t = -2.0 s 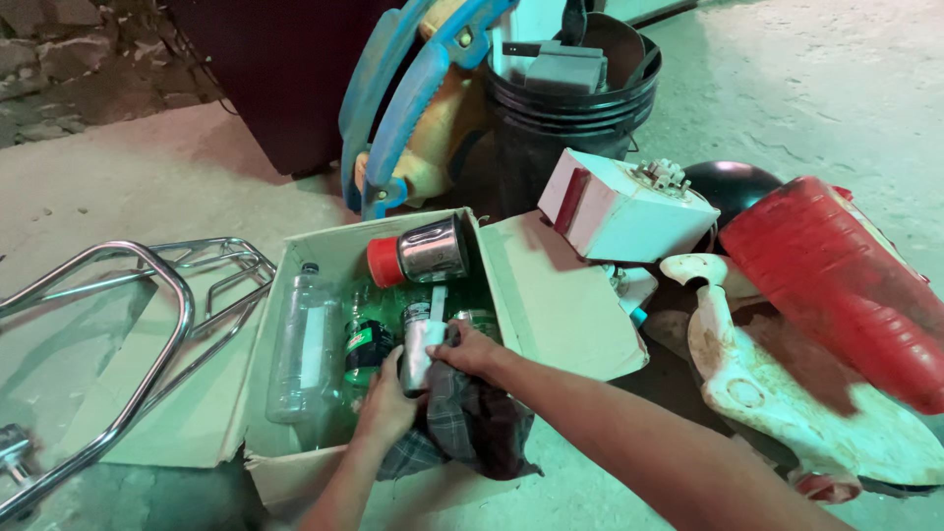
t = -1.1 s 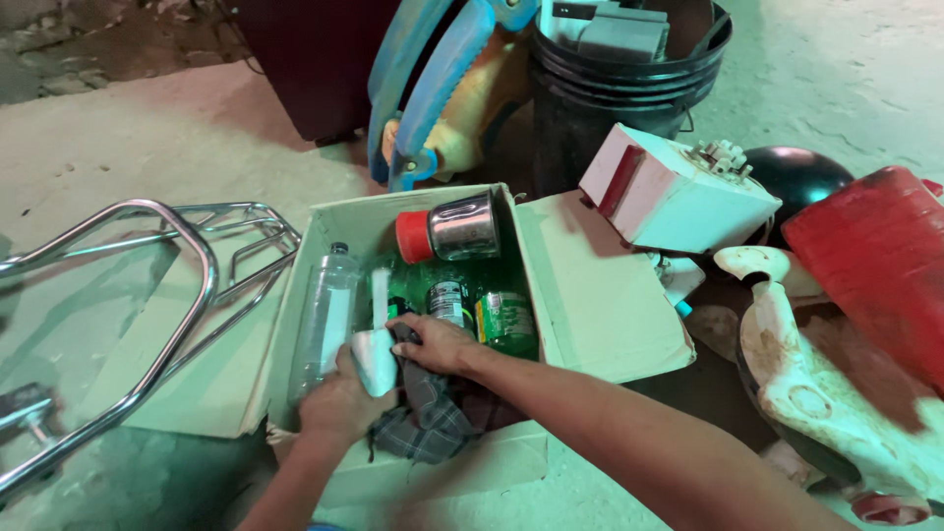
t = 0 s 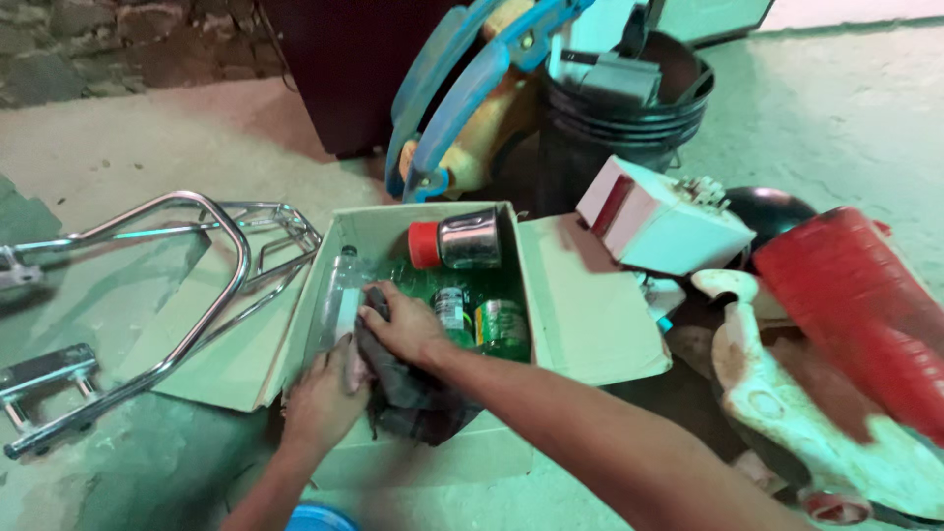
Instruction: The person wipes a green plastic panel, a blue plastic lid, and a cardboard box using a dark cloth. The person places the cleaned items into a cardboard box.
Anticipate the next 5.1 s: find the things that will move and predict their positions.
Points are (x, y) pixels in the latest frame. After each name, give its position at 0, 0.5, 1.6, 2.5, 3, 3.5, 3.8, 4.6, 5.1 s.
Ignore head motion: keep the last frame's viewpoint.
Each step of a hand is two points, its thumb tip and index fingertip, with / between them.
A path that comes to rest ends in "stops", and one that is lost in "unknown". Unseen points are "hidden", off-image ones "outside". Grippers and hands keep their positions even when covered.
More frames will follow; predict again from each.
dark plaid cloth: (410, 381) (350, 382) (307, 444) (149, 502) outside (221, 512) outside outside outside
small metal cup with long handle: (356, 364) (389, 336) stops
round blue plastic lid: (317, 521) (317, 521) (317, 521) (317, 521) outside (235, 428) (171, 453) (8, 451) outside
left hand: (366, 383)/(344, 334) (305, 371)/(302, 348) (205, 467)/(202, 442) (94, 483)/(75, 471) (201, 510)/(175, 498) (206, 486)/(135, 456) (189, 457)/(57, 428) outside outside
right hand: (362, 310)/(371, 286) (286, 348)/(309, 311) (285, 389)/(320, 352) (282, 413)/(291, 399) outside/(318, 467) (208, 385)/(222, 348) (153, 437)/(164, 380) outside (130, 480)/(132, 474)

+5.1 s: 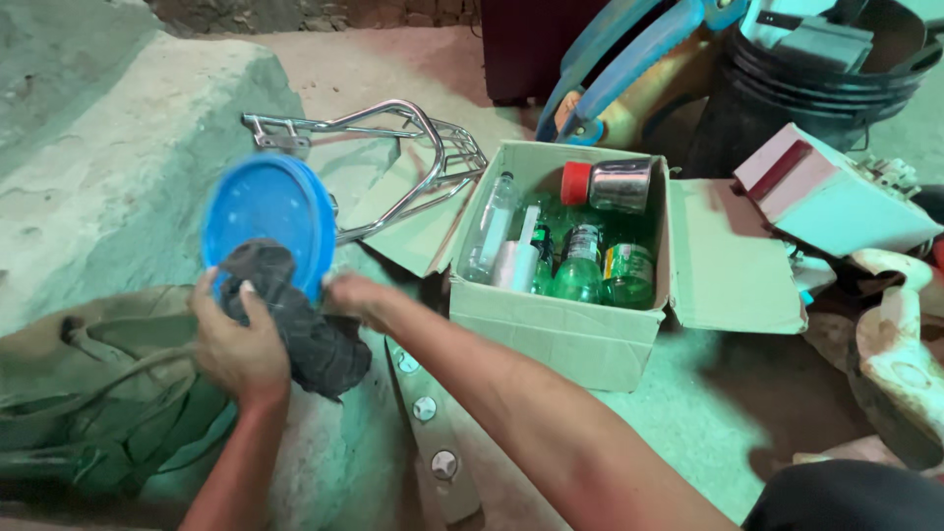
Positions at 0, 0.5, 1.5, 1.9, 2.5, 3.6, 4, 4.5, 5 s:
dark plaid cloth: (298, 324) (338, 319) (371, 396) (387, 375) (445, 224) (517, 264) (504, 272) (522, 245) (522, 206)
green panel with three knobs: (426, 413) (426, 413) (408, 390) (403, 319) (533, 164) (594, 203) (541, 192) (559, 200) (524, 192)
left hand: (250, 283)/(216, 266) (305, 296)/(296, 281) (343, 358)/(332, 361) (377, 312)/(369, 313) (417, 137)/(425, 144) (537, 188)/(522, 183) (477, 178)/(469, 187) (496, 180)/(471, 166) (489, 186)/(472, 180)
right hand: (321, 297)/(319, 296) (363, 289)/(354, 311) (405, 372)/(409, 369) (390, 319)/(386, 316) (482, 92)/(457, 103) (556, 170)/(548, 174) (508, 202)/(520, 170) (551, 212)/(548, 187) (511, 199)/(517, 161)

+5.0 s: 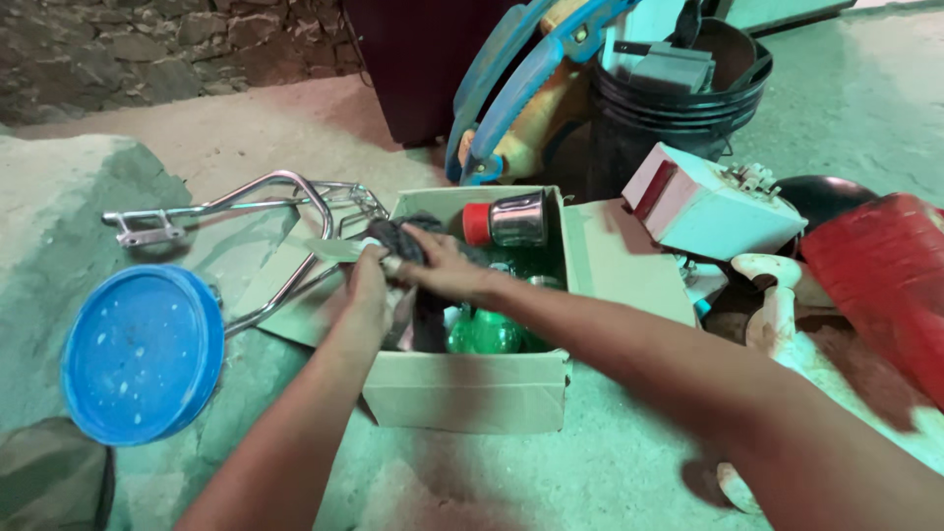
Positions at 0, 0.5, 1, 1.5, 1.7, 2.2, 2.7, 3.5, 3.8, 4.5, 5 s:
dark plaid cloth: (413, 265) (394, 245) (425, 238) (395, 286) (428, 240) (352, 264) (465, 247) (387, 278) (369, 270) (428, 269) (472, 242)
green panel with three knobs: (395, 263) (389, 268) (424, 255) (402, 272) (421, 258) (389, 256) (428, 257) (381, 265) (381, 271) (418, 271) (430, 259)
left hand: (383, 248)/(369, 243) (364, 260)/(382, 268) (349, 255)/(387, 260) (349, 280)/(368, 275) (357, 281)/(377, 270) (313, 265)/(339, 267) (332, 273)/(358, 274) (329, 272)/(359, 270) (309, 273)/(352, 271) (371, 282)/(413, 293) (363, 309)/(393, 297)
right hand: (398, 263)/(403, 222) (416, 296)/(385, 246) (454, 267)/(421, 233) (421, 274)/(394, 237) (467, 236)/(447, 204) (406, 302)/(369, 294) (477, 239)/(469, 203) (423, 289)/(374, 245) (406, 336)/(355, 295) (449, 254)/(432, 209) (483, 232)/(460, 200)

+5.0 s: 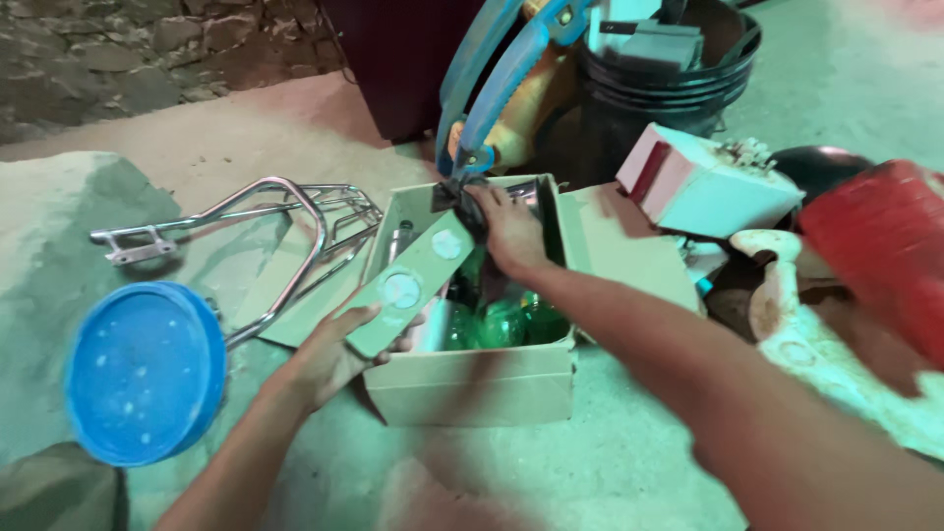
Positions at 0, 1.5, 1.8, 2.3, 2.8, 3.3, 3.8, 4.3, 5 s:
dark plaid cloth: (475, 236) (378, 282) (369, 272) (373, 280) (356, 330) (399, 329) (398, 257) (435, 239) (420, 298)
green panel with three knobs: (435, 255) (366, 284) (353, 259) (345, 268) (328, 257) (362, 251) (389, 259) (400, 216) (390, 218)
left hand: (373, 309)/(401, 295) (354, 286)/(392, 301) (335, 272)/(380, 288) (323, 253)/(361, 251) (289, 235)/(350, 237) (311, 231)/(380, 250) (375, 258)/(400, 290) (397, 294)/(384, 266) (383, 261)/(386, 266)
right hand: (486, 225)/(461, 195) (377, 312)/(363, 277) (376, 300)/(364, 268) (373, 313)/(359, 278) (397, 351)/(360, 332) (402, 330)/(375, 303) (404, 271)/(377, 253) (420, 206)/(414, 192) (393, 215)/(401, 206)

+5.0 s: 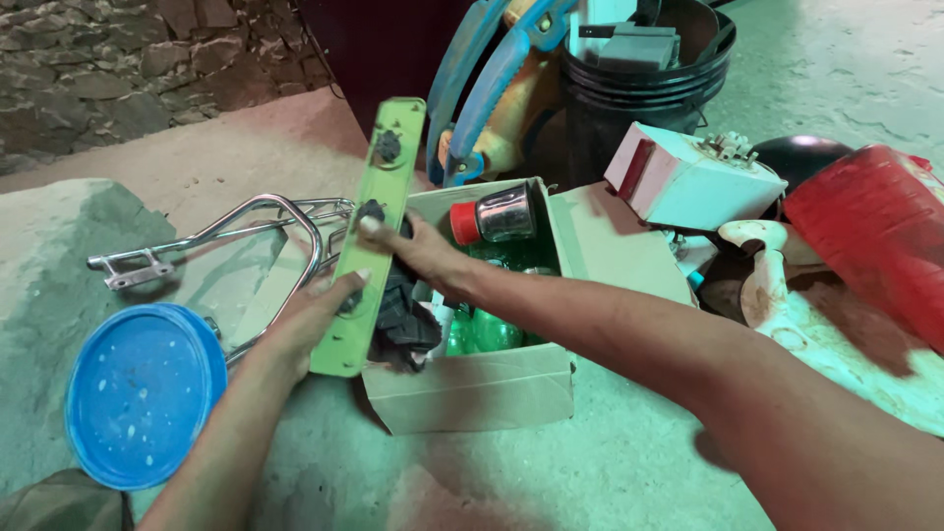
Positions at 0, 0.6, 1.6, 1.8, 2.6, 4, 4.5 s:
dark plaid cloth: (404, 310) (348, 244) (404, 256) (395, 237) (422, 284) (433, 246) (412, 313)
green panel with three knobs: (370, 232) (357, 247) (359, 274) (371, 278) (359, 288) (363, 264) (357, 232)
left hand: (363, 275)/(369, 280) (364, 287)/(351, 269) (368, 321)/(363, 303) (374, 328)/(357, 310) (366, 334)/(350, 321) (341, 295)/(368, 295) (340, 257)/(364, 255)
right hand: (373, 228)/(381, 219) (405, 268)/(372, 256) (411, 227)/(409, 192) (417, 261)/(398, 239) (425, 272)/(418, 249) (429, 234)/(412, 224) (414, 340)/(395, 318)

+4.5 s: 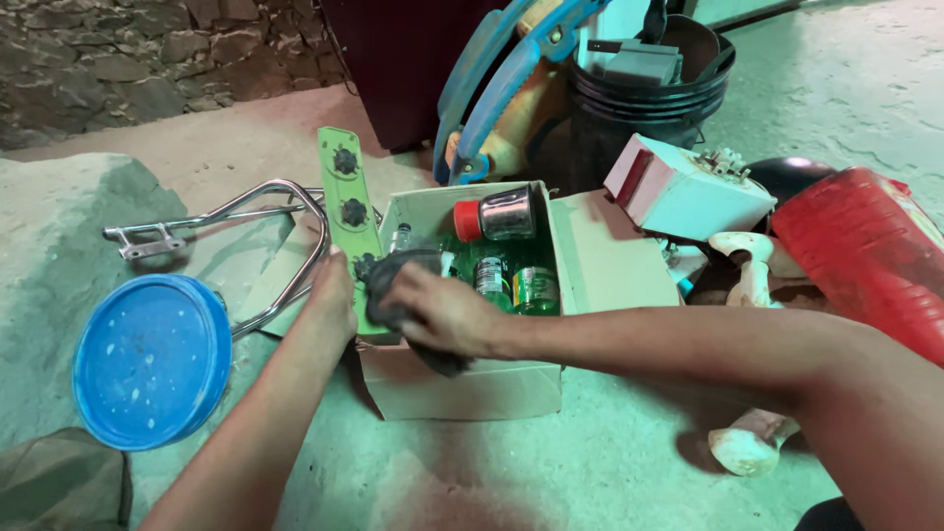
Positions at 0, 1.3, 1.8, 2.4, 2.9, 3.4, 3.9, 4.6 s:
dark plaid cloth: (406, 302) (406, 332) (402, 309) (414, 327) (420, 285) (368, 264) (368, 258) (398, 235)
green panel with three knobs: (354, 226) (337, 236) (349, 220) (375, 239) (351, 280) (347, 259) (359, 250) (375, 260)
left hand: (337, 249)/(359, 248) (334, 264)/(340, 252) (368, 272)/(313, 250) (389, 298)/(330, 242) (358, 288)/(361, 282) (318, 264)/(362, 276) (330, 265)/(361, 271) (372, 290)/(363, 262)
right hand: (407, 328)/(389, 306) (386, 332)/(386, 307) (381, 229)/(395, 237) (382, 239)/(381, 257) (415, 176)/(414, 173) (372, 283)/(350, 253) (377, 266)/(358, 244) (401, 214)/(365, 159)

